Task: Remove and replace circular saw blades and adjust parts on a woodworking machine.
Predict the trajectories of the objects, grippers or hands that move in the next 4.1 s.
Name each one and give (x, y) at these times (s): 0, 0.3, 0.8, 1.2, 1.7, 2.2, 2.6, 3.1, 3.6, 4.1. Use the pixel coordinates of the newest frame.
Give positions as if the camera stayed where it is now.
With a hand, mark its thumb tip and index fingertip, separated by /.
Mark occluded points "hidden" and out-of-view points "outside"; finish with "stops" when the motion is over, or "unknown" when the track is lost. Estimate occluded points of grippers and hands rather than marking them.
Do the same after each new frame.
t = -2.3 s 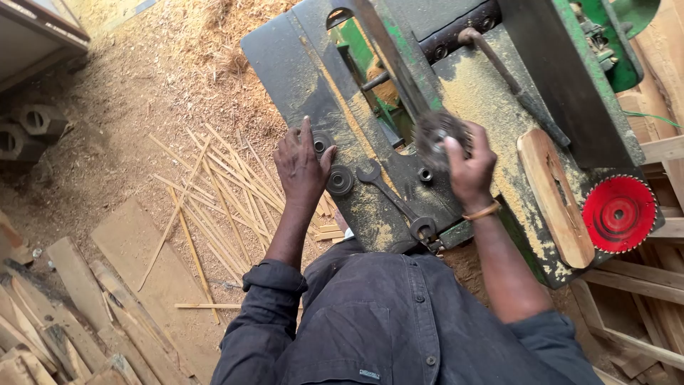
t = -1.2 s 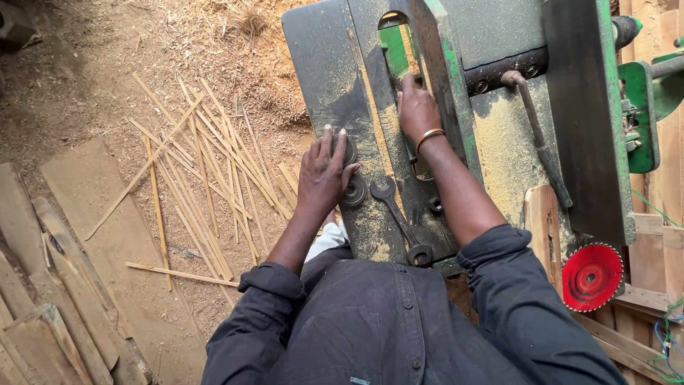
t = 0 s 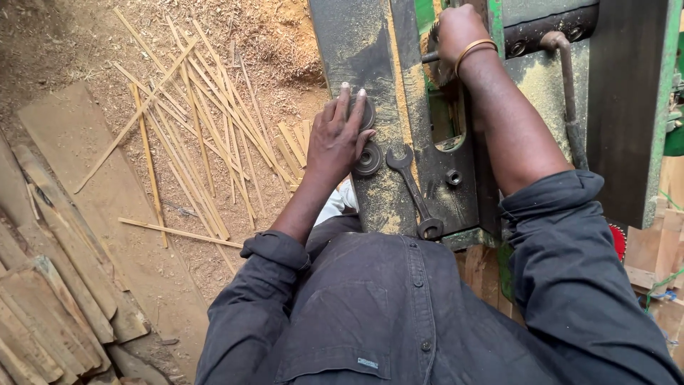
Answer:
small dark saw blade: (437, 56) (436, 53) (436, 53) (435, 52) (434, 53) (435, 53) (434, 53) (429, 50) (401, 96) (360, 109)
left hand: (374, 133)/(360, 91) (375, 132)/(360, 92) (374, 131)/(360, 90) (374, 132)/(360, 89) (373, 131)/(359, 89) (373, 131)/(360, 90) (374, 131)/(361, 90) (367, 139)/(347, 87) (362, 137)/(348, 90) (340, 111)/(332, 94)
right hand: (443, 51)/(449, 37) (448, 45)/(448, 31) (451, 39)/(448, 29) (448, 39)/(447, 31) (449, 41)/(446, 30) (447, 43)/(447, 32) (447, 47)/(445, 33) (442, 48)/(435, 23) (425, 111)/(439, 79) (379, 118)/(388, 90)

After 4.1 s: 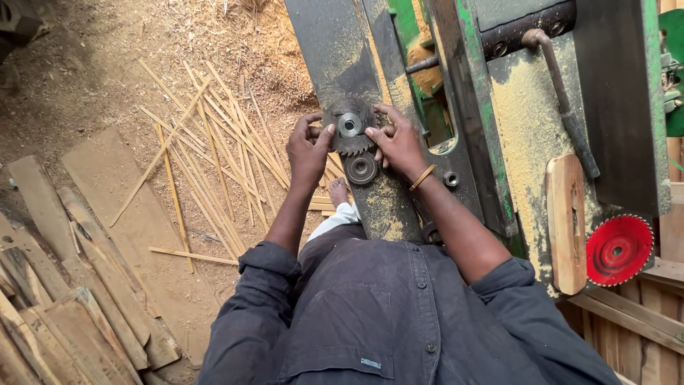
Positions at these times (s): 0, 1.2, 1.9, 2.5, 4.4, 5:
left hand: (332, 130)/(323, 115) (331, 133)/(324, 124) (331, 135)/(325, 125) (331, 134)/(326, 128) (319, 146)/(313, 134) (322, 146)/(315, 134)
right hand: (367, 132)/(374, 106) (369, 138)/(375, 112) (370, 139)/(377, 113) (393, 135)/(395, 119) outside/(620, 347) unknown

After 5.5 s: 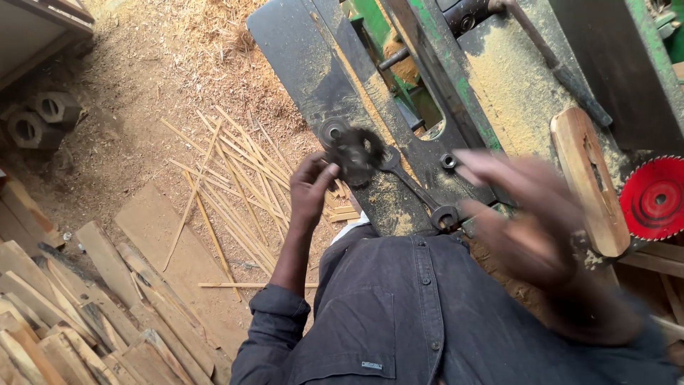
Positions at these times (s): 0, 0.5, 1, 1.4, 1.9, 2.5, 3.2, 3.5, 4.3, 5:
small dark saw blade: (356, 156) (455, 173) (509, 146) (501, 151) (497, 153) (493, 144) stops
left hand: (331, 166)/(328, 154) (371, 186)/(368, 171) (374, 185)/(346, 151) (372, 184)/(344, 152) (369, 182)/(345, 153) (361, 187)/(342, 153) (360, 182)/(343, 154) (362, 184)/(343, 155) (357, 182)/(343, 153) (367, 186)/(349, 157)
right hand: (464, 205)/(485, 158) (472, 175)/(481, 169) (527, 147)/(538, 138) (521, 149)/(536, 127) (519, 149)/(527, 134) (512, 145)/(519, 128) (518, 146)/(527, 128) stops

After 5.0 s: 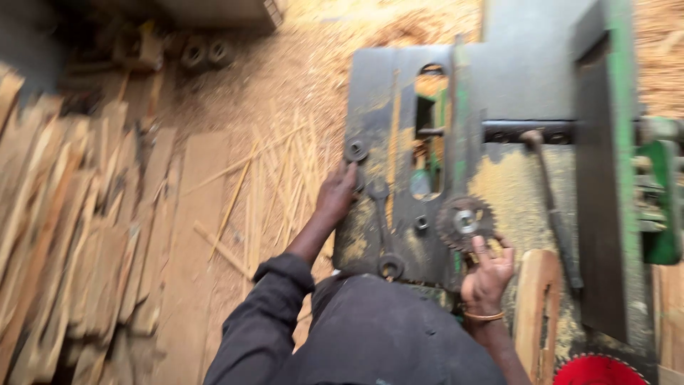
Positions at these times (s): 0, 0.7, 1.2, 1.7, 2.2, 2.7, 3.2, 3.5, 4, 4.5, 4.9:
small dark saw blade: (466, 222) (464, 225) (469, 228) (469, 231) (471, 228) (470, 234) (470, 231) (466, 230) (501, 227) (490, 229) (491, 228)
right hand: (480, 240)/(499, 232) (475, 243)/(493, 235) (478, 247)/(496, 238) (479, 250)/(496, 241) (480, 251)/(489, 243) (480, 254)/(489, 245) (475, 251)/(484, 242) (479, 253)/(481, 245) (513, 249)/(515, 246) (496, 251)/(507, 242) (497, 250)/(508, 242)

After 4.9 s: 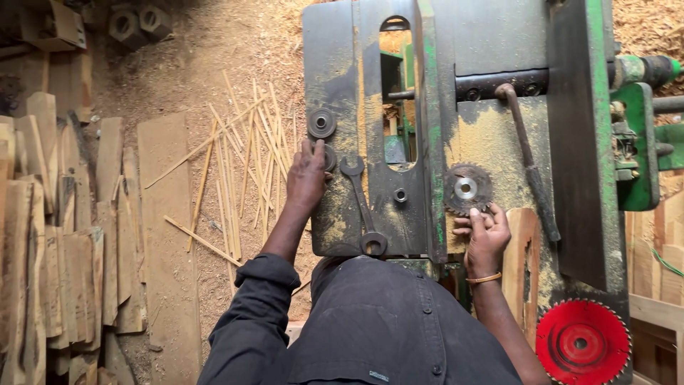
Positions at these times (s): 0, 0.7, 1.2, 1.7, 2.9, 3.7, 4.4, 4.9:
round metal flange washer: (328, 158) (328, 158) (328, 158) (324, 160) hidden (407, 91) (414, 95) (414, 95)
left hand: (322, 177)/(319, 140) (328, 175)/(310, 144) (329, 177)/(313, 152) (330, 178)/(312, 146) (386, 110)/(386, 90) (400, 115)/(401, 68) (381, 116)/(376, 85) (330, 130)/(322, 109)

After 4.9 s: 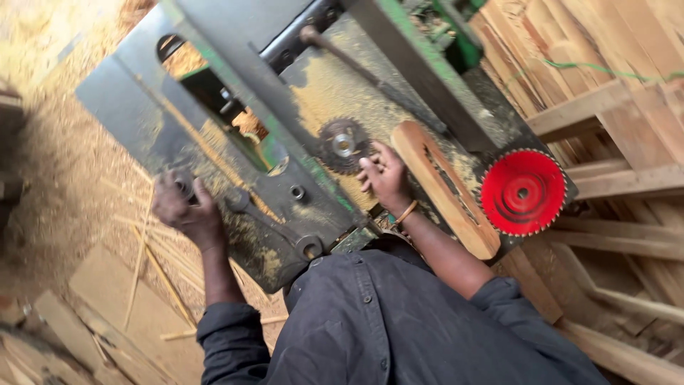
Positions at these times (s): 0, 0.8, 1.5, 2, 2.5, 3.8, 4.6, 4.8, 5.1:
round metal flange washer: (231, 109) (222, 106) (213, 102) (195, 122) (173, 145) (193, 243) (197, 255) stops
round metal flange washer: (182, 187) (182, 187) (182, 187) (182, 187) (182, 187) (182, 187) (173, 182) (166, 199) (207, 233)
left hand: (198, 183)/(173, 172) (193, 182)/(148, 176) (237, 120)/(194, 90) (239, 124)/(216, 107) (219, 149)/(177, 135) (223, 222)/(186, 221) (198, 183)/(163, 175) (190, 192)/(162, 194) (227, 230)/(200, 236)
right hand: (364, 159)/(374, 139) (359, 158)/(364, 138) (356, 160)/(362, 140) (360, 162)/(367, 144) (360, 161)/(367, 143) (389, 179)/(392, 159) (499, 178)/(506, 164) (504, 179)/(508, 162) (493, 175)/(496, 160)

